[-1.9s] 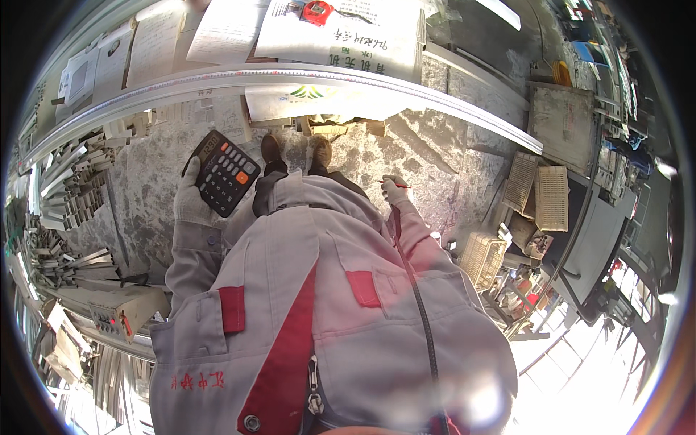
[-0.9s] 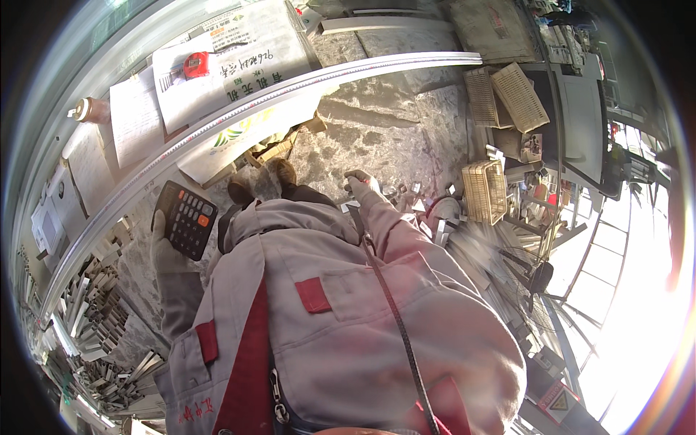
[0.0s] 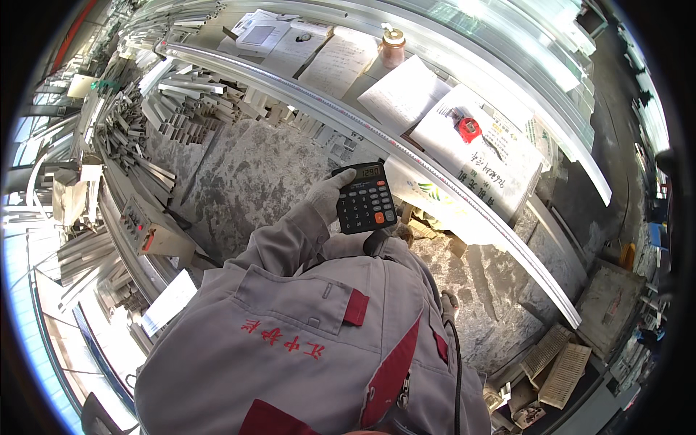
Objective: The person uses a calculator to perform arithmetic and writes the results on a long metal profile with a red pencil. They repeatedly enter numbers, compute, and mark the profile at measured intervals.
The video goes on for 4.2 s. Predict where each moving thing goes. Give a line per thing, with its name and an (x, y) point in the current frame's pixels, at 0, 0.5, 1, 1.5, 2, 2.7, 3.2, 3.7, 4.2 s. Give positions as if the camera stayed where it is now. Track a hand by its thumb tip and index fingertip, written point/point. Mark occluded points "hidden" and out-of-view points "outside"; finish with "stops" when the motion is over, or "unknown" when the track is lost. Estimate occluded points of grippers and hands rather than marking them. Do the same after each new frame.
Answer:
black calculator with orange keys: (363, 198) (340, 196) (339, 185) (333, 178) (327, 181) (342, 185) (344, 191) (346, 190) (351, 188)
left hand: (350, 170)/(360, 176) (324, 174)/(335, 176) (320, 164)/(330, 168) (315, 158)/(325, 162) (311, 161)/(321, 161) (322, 166)/(334, 168) (325, 170)/(340, 171) (328, 170)/(341, 172) (331, 168)/(343, 171)
right hand: (444, 293)/(444, 289) (458, 273)/(456, 271) (463, 274)/(459, 272) (460, 271)/(456, 270) (458, 272)/(456, 271) (461, 272)/(459, 272) (462, 273)/(460, 273) (463, 275)/(461, 275) (464, 280)/(461, 281)

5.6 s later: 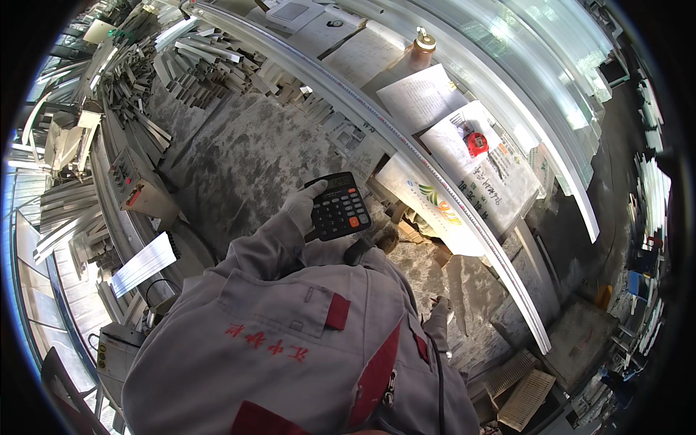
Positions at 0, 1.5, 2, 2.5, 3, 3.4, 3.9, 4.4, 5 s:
black calculator with orange keys: (337, 206) (171, 124) (166, 91) (155, 76) (163, 59) (165, 55) (172, 47) stops
red pencil: (435, 300) (242, 86) (236, 71) (213, 67) (211, 54) (212, 54) (210, 51) (204, 45) (203, 36)
left hand: (322, 182)/(333, 188) (159, 123)/(169, 117) (156, 89)/(165, 86) (151, 72)/(156, 70) (159, 54)/(164, 54) (163, 49)/(168, 50) (174, 39)/(179, 42) stops
right hand: (441, 297)/(438, 296) (243, 90)/(244, 90) (233, 76)/(234, 79) (205, 76)/(207, 77) (200, 65)/(203, 64) (199, 66)/(202, 65) (196, 62)/(198, 61) (191, 54)/(192, 53) (191, 44)/(193, 43)

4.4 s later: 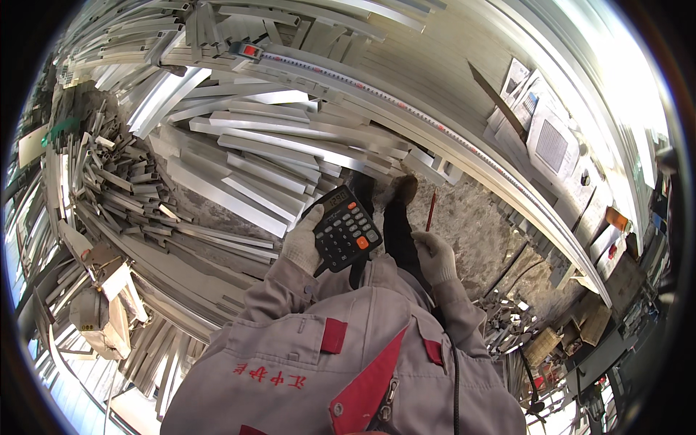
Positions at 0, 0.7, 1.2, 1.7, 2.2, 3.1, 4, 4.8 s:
black calculator with orange keys: (344, 228) (339, 226) (326, 242) (336, 262) (340, 270) (350, 264) (378, 240) (440, 296)
red pencil: (431, 212) (413, 188) (339, 93) (385, 114) (404, 129) (473, 173) (512, 204) (515, 198)
left hand: (318, 207)/(331, 206) (315, 203)/(328, 203) (303, 211)/(333, 210) (312, 226)/(341, 234) (315, 240)/(348, 238) (330, 231)/(358, 221) (355, 221)/(380, 212) (429, 293)/(443, 270)
right hand: (419, 244)/(415, 236) (407, 224)/(402, 214) (333, 133)/(328, 128) (370, 151)/(365, 142) (388, 162)/(384, 152) (449, 197)/(449, 187) (492, 228)/(491, 217) (500, 223)/(497, 213)

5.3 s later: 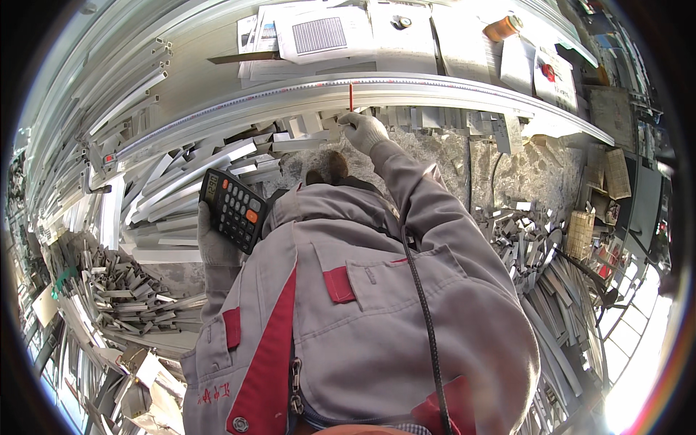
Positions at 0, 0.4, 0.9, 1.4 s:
black calculator with orange keys: (234, 210) (250, 194) (307, 173) (364, 168)
red pencil: (351, 98) (400, 99) (428, 98) (452, 100)
left hand: (201, 204)/(222, 187) (217, 183)/(240, 167) (276, 162)/(295, 146) (339, 153)/(352, 138)
right hand: (345, 126)/(342, 121) (392, 125)/(388, 120) (422, 123)/(416, 119) (449, 122)/(444, 118)

